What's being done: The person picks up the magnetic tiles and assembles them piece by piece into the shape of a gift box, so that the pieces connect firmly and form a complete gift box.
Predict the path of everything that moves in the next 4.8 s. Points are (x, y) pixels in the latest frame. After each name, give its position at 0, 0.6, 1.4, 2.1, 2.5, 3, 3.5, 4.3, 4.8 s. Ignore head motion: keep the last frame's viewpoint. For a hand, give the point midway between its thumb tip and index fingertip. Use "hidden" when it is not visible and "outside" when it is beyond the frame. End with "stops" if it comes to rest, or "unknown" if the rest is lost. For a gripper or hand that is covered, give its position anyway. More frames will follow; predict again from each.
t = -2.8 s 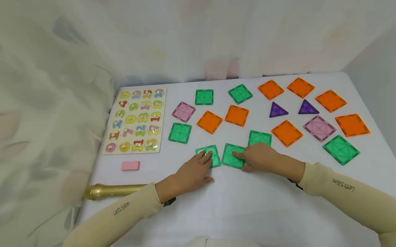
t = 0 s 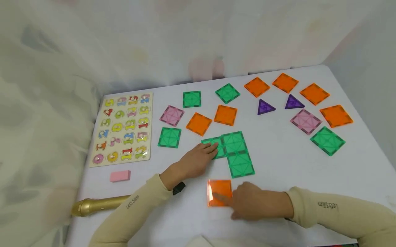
green square magnetic tile: (213, 148) (215, 144) (221, 140) stops
orange square magnetic tile: hidden (221, 167) (228, 160) (225, 159) stops
orange square magnetic tile: (199, 123) (199, 123) (198, 145) (201, 140) stops
pink square magnetic tile: (306, 121) (306, 121) (306, 121) (306, 121) (289, 127) (264, 136) stops
orange square magnetic tile: (226, 115) (226, 115) (226, 115) (226, 115) (226, 115) (226, 115) (226, 115) (217, 122) (217, 122)

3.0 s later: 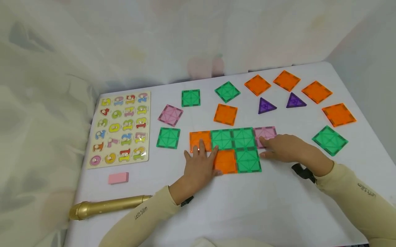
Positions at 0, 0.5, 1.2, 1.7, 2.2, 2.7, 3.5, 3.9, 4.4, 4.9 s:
orange square magnetic tile: (225, 114) (225, 114) (217, 123) stops
green square magnetic tile: (227, 92) (227, 92) (227, 92) (228, 91) (239, 123) (242, 121) stops
green square magnetic tile: (168, 138) (168, 138) (168, 138) (168, 138) (168, 138) (168, 138) (200, 165) stops
pink square magnetic tile: (170, 115) (170, 115) (170, 115) (170, 115) (170, 115) (170, 115) (170, 115) (170, 115) (170, 151) (229, 200)
left hand: (216, 160) (216, 161) (215, 163) (214, 163) (215, 164) (192, 145) (210, 185) (192, 143) (177, 168) (228, 236)
right hand: (257, 150) (250, 114) (215, 127) (218, 99) (229, 133) (236, 141) (241, 150) stops

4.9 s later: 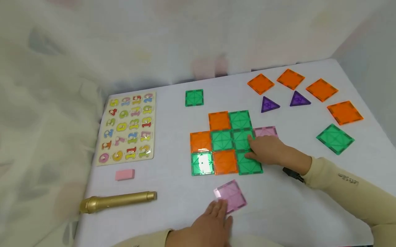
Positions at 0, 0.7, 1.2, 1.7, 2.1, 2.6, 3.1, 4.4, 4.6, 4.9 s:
pink square magnetic tile: (230, 197) (271, 200) (306, 202) (297, 200) (259, 194) (258, 176) (252, 177) stops
green square magnetic tile: (335, 139) (314, 150) (299, 157) (296, 159) (279, 156) (277, 158) (270, 147) (269, 151) stops

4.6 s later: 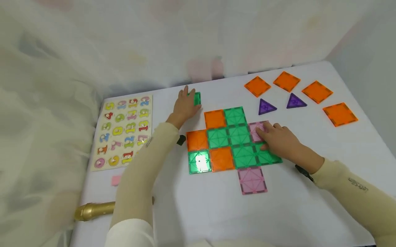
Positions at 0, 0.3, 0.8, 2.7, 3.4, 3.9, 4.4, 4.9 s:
orange square magnetic tile: (197, 140) (197, 140) (197, 140) hidden (201, 132) (205, 132) (206, 131) (205, 129)
green square magnetic tile: (235, 116) (235, 116) (235, 116) (235, 116) (232, 119) (232, 117) (244, 117) (239, 117)
green square magnetic tile: (199, 162) (199, 162) (199, 162) hidden (202, 155) (206, 153) stops
green square magnetic tile: (194, 99) (191, 106) (182, 173) (224, 179) stops
left hand: (192, 98) (186, 109) (174, 180) unknown
right hand: (255, 140) (255, 141) (256, 140) (250, 135) (220, 118) (214, 113) (215, 129) (252, 124)

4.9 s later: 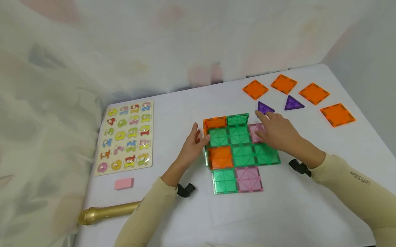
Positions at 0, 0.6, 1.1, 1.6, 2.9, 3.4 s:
pink square magnetic tile: (258, 133) (260, 131) (250, 128) (250, 123) stops
pink square magnetic tile: (249, 179) (249, 179) (249, 179) hidden hidden (247, 158)
green square magnetic tile: (267, 154) (266, 152) (256, 150) (255, 146) stops
green square magnetic tile: (225, 181) (225, 181) (225, 181) (225, 181) (220, 163) (221, 163)
right hand: (250, 125) (259, 125) (250, 124) unknown

